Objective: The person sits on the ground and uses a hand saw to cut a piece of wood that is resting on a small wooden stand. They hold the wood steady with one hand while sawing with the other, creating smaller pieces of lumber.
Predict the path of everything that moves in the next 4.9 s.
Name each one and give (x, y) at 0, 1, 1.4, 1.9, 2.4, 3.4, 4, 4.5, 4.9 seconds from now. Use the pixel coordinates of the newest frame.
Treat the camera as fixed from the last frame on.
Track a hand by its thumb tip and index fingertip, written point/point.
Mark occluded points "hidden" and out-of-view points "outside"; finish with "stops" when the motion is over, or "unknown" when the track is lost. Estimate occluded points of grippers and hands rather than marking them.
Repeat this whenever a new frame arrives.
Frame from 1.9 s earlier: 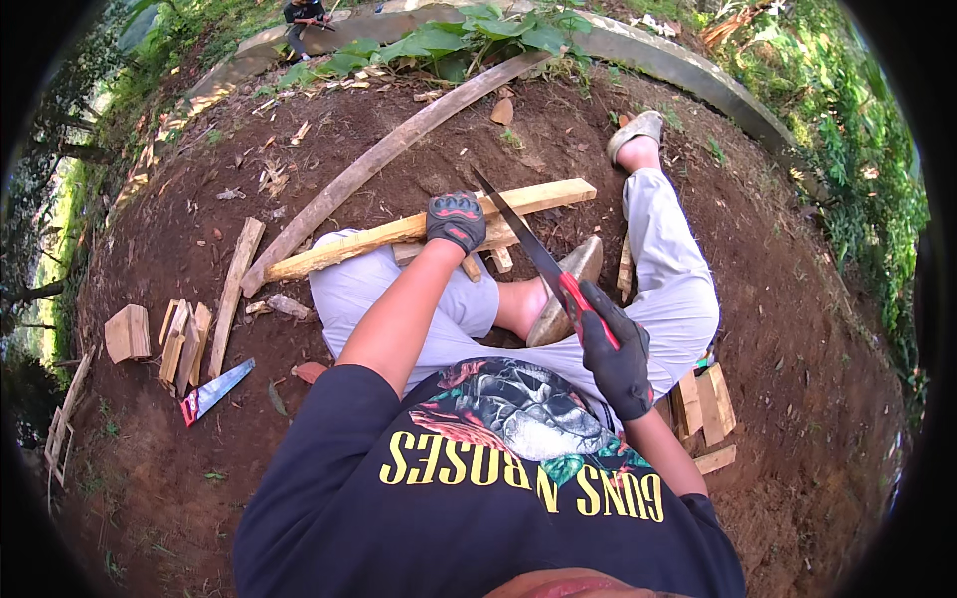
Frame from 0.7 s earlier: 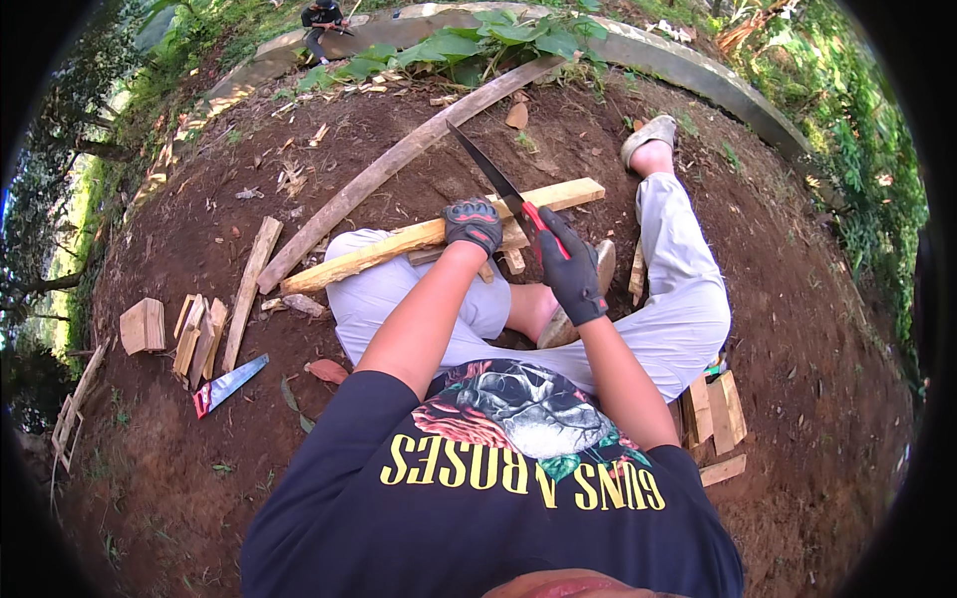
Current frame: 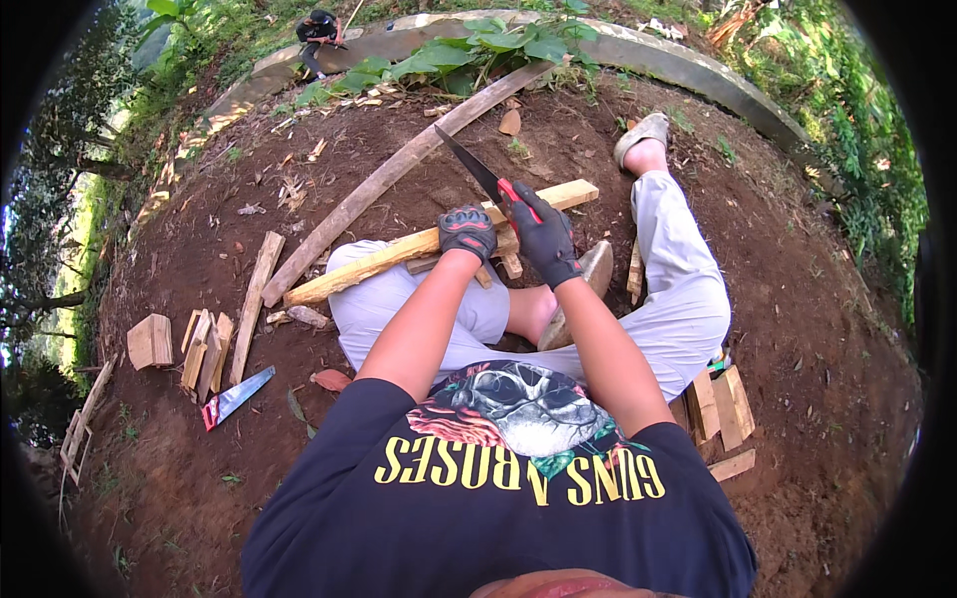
hand saw with black blade and red handle: (490, 182) (506, 202) (537, 258) (533, 236) (516, 210) (513, 216) (513, 207) (580, 285) (506, 207)
right hand: (517, 208)/(519, 187) (540, 247)/(539, 228) (578, 306)/(576, 280) (573, 271)/(574, 246) (545, 241)/(549, 221) (551, 243)/(550, 226) (555, 214)/(552, 202) (641, 325)/(631, 298) (538, 227)/(537, 209)

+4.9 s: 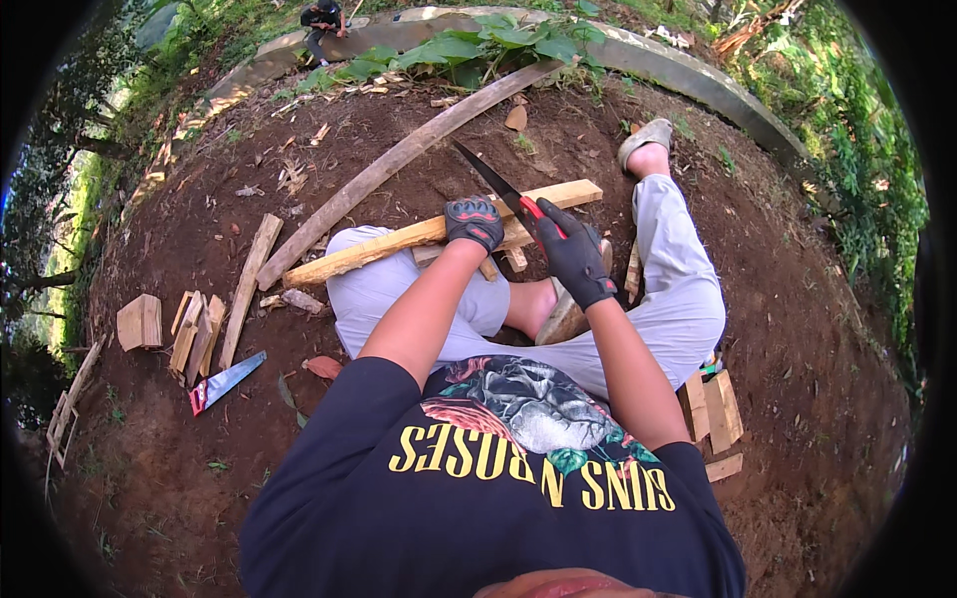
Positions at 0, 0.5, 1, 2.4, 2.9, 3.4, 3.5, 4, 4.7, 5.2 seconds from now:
hand saw with black blade and red handle: (513, 200) (561, 259) (576, 274) (510, 192) (587, 269) (547, 193) (587, 180) (523, 202) (554, 254) (518, 194)
right hand: (545, 222)/(543, 204) (611, 294)/(604, 274) (628, 315)/(620, 292) (553, 211)/(552, 195) (644, 303)/(634, 280) (575, 246)/(578, 218) (610, 254)/(617, 222) (553, 243)/(554, 219) (593, 300)/(593, 274) (547, 217)/(548, 199)

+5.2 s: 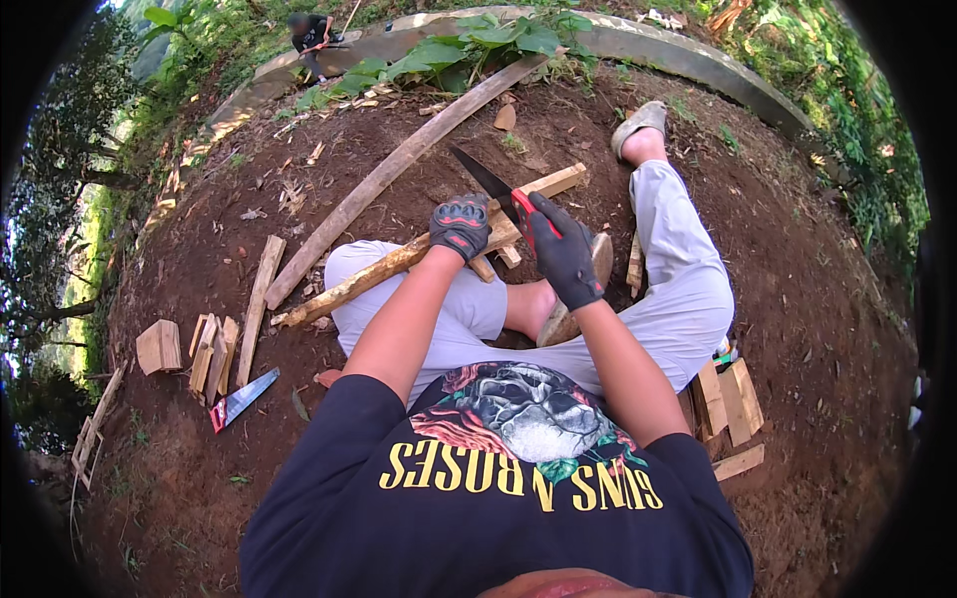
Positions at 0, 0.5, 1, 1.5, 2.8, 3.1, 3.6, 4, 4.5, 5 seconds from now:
hand saw with black blade and red handle: (504, 194) (527, 232) (500, 191) (568, 280) (481, 172) (523, 231) (488, 177) (528, 242) (484, 172) (558, 279)
right hand: (535, 215)/(535, 197) (569, 274)/(568, 252) (534, 224)/(534, 204) (619, 333)/(615, 308) (518, 197)/(519, 178) (570, 276)/(568, 251) (525, 210)/(527, 191) (574, 292)/(572, 268) (523, 204)/(523, 183) (611, 337)/(607, 309)

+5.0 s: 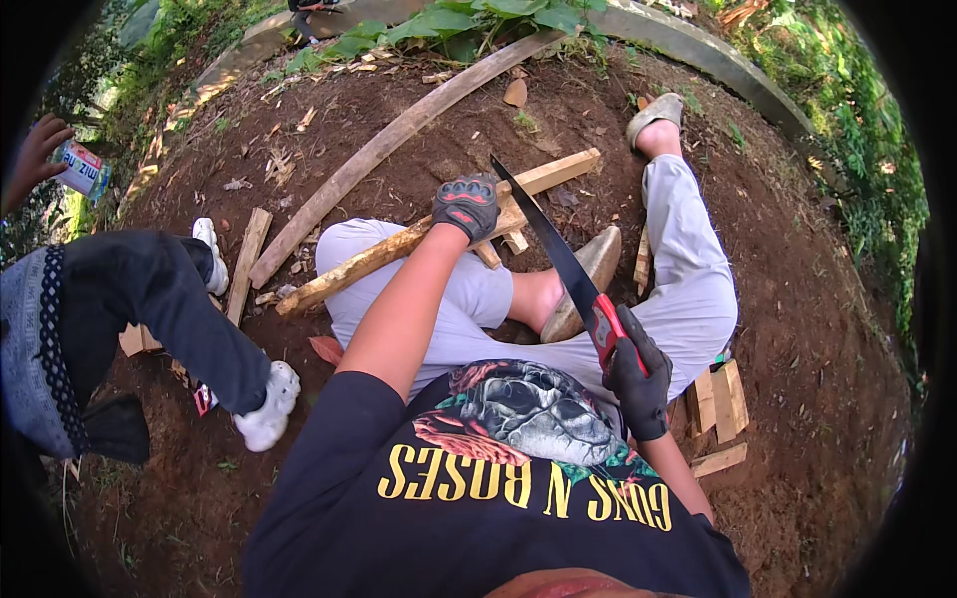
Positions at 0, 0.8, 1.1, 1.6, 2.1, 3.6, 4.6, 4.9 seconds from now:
hand saw with black blade and red handle: (571, 274) (572, 276) (503, 155) (578, 257) (508, 155) (494, 146) (546, 213) (574, 271)
long yellowish wooden plank: (438, 224) (438, 220) (437, 218) (461, 206) (447, 213) (445, 207) (442, 217) (437, 220)
left hand: (496, 207)/(486, 188) (494, 205)/(484, 186) (496, 195)/(492, 182) (515, 191)/(513, 184) (500, 195)/(498, 184) (502, 190)/(501, 179) (505, 188)/(502, 180) (499, 200)/(488, 187)
right hand: (623, 339)/(619, 308) (623, 345)/(620, 314) (549, 200)/(549, 178) (628, 322)/(629, 294) (549, 187)/(545, 168) (543, 174)/(540, 152) (599, 253)/(596, 227) (620, 320)/(617, 290)

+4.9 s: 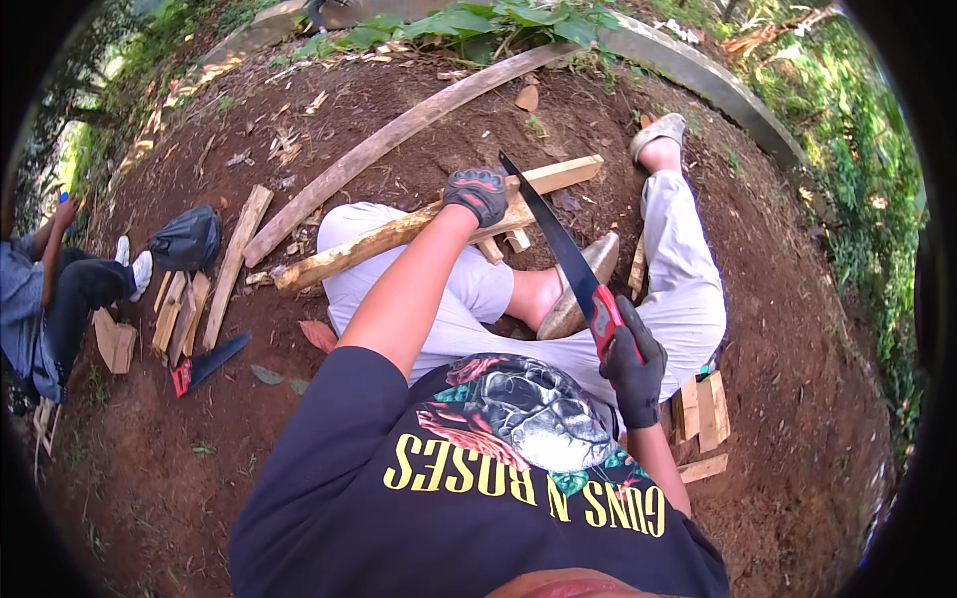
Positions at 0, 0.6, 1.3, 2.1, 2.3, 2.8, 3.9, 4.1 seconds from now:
hand saw with black blade and red handle: (576, 272) (523, 178) (495, 143) (570, 252) (586, 260) (591, 271) (555, 254) (550, 251)
long yellowish wooden plank: (440, 214) (435, 215) (435, 215) (439, 212) (443, 214) (449, 231) (430, 212) (430, 210)
left hand: (503, 199)/(493, 187) (501, 203)/(487, 182) (499, 202)/(492, 185) (498, 203)/(495, 190) (504, 215)/(502, 195) (479, 253)/(460, 201) (456, 235)/(435, 199) (471, 230)/(445, 194)
right hand: (618, 322)/(615, 293) (552, 228)/(552, 210) (534, 179)/(535, 162) (611, 300)/(610, 276) (636, 296)/(629, 275) (644, 311)/(637, 288) (598, 319)/(605, 275) (581, 318)/(589, 273)

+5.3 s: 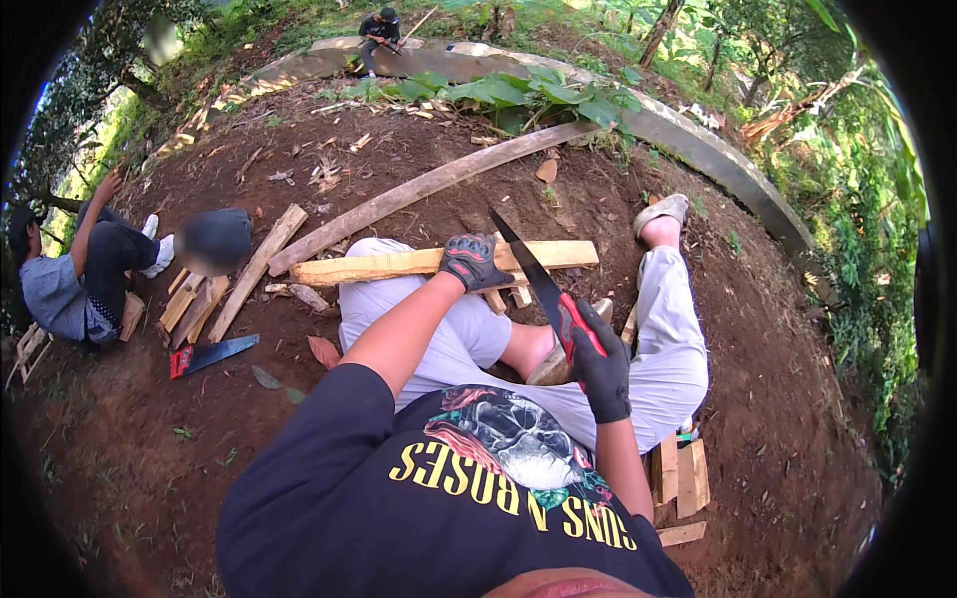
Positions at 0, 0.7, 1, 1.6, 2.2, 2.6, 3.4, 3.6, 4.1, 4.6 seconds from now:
hand saw with black blade and red handle: (546, 293) (570, 342) (517, 228) (573, 332) (541, 260) (564, 330) (540, 290) (559, 324) (555, 323) (563, 319)
long yellowish wooden plank: (446, 260) (447, 263) (455, 254) (470, 252) (469, 249) (445, 263) (447, 262) (450, 259) (442, 245) (436, 272)
left hand: (512, 280)/(491, 247) (514, 281)/(493, 252) (518, 277)/(496, 248) (523, 282)/(501, 255) (523, 278)/(511, 250) (507, 279)/(493, 249) (509, 280)/(492, 252) (510, 279)/(494, 251) (482, 257)/(481, 227) (483, 255)/(484, 237)
right hand: (576, 328)/(581, 302) (603, 395)/(609, 363) (550, 276)/(557, 251) (609, 378)/(610, 346) (573, 300)/(580, 275) (601, 385)/(605, 357) (571, 341)/(578, 312) (590, 385)/(598, 355) (585, 386)/(594, 356) (596, 392)/(606, 357)

